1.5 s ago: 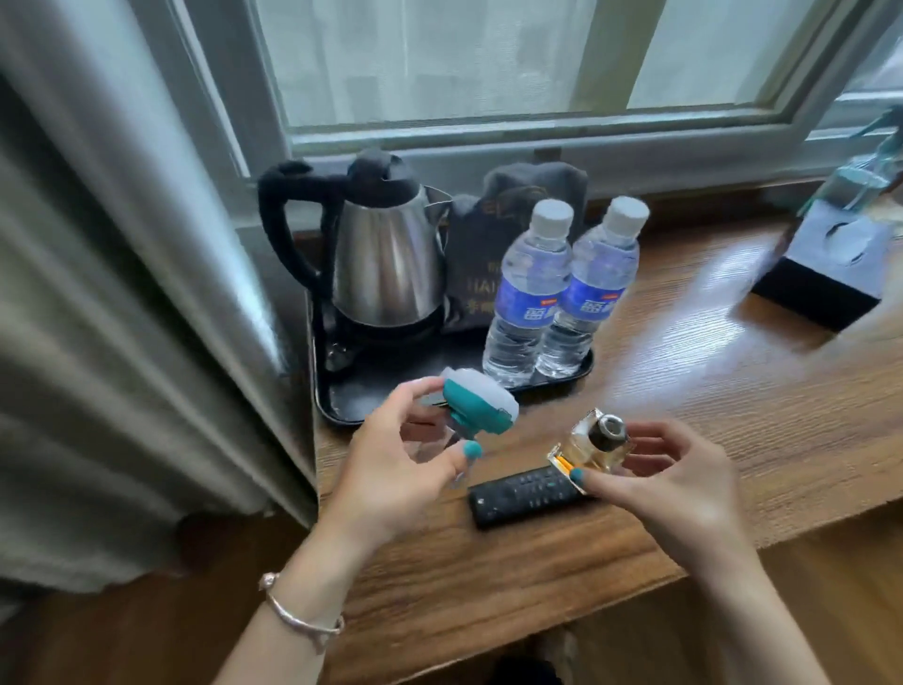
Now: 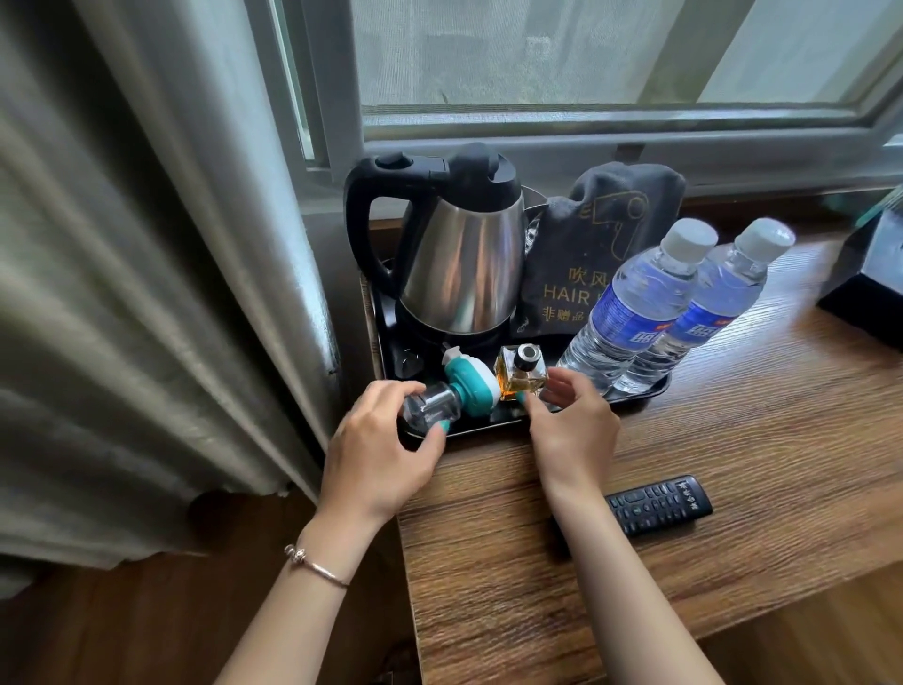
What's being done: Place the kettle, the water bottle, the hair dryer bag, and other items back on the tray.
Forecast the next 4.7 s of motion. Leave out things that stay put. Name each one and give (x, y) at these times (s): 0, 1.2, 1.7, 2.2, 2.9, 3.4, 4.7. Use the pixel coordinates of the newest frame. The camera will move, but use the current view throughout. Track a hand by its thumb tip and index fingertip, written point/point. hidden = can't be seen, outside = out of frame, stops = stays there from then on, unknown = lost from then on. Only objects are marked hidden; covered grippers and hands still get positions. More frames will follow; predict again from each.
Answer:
white and teal plug-in mosquito repellent: (459, 393) (454, 348) (464, 348) stops
small amber glass fragrance bottle: (522, 373) (520, 370) (520, 357) stops
black remote control: (635, 513) (635, 513) (635, 513) (635, 513) (587, 508) (485, 415) (592, 436)
left hand: (442, 423)/(426, 385) (444, 358)/(433, 315) (467, 371)/(449, 322) (485, 455)/(483, 418) (545, 525)/(540, 486) (441, 426)/(443, 405) outside/(886, 481)
right hand: (523, 392)/(544, 372) (502, 387)/(534, 366) (521, 378)/(538, 364) (617, 464)/(615, 444) (626, 519)/(609, 473) (526, 417)/(519, 391) outside

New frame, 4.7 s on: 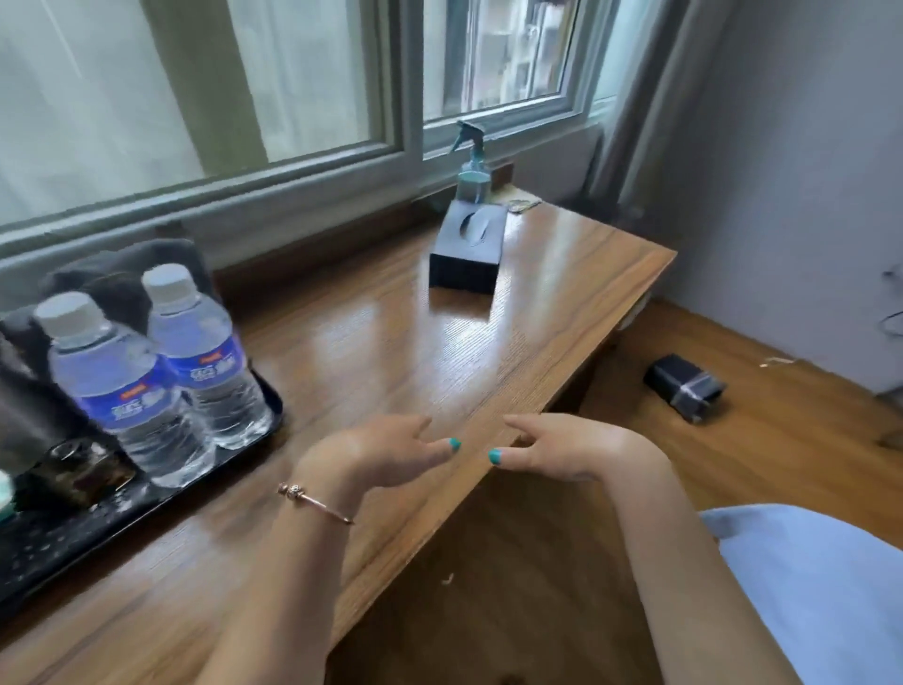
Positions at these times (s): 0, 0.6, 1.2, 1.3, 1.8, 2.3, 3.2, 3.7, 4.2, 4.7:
black tissue box: (470, 243) (470, 243) (471, 242) (469, 243) (472, 240) (474, 238) (472, 241) (409, 256) (378, 253) (383, 249)
left hand: (463, 438)/(438, 406) (543, 273)/(504, 255) (513, 219)/(495, 225) (513, 220)/(497, 225) (510, 220)/(486, 221) (509, 240)/(500, 230) (502, 259)/(497, 247) (416, 289)/(411, 261) (373, 279)/(364, 259) (385, 303)/(361, 259)
right hand: (486, 450)/(499, 408) (569, 283)/(555, 241) (509, 216)/(493, 220) (509, 214)/(491, 220) (509, 209)/(491, 201) (516, 218)/(504, 212) (517, 219)/(507, 214) (479, 252)/(455, 230) (444, 256)/(418, 234) (451, 279)/(430, 238)

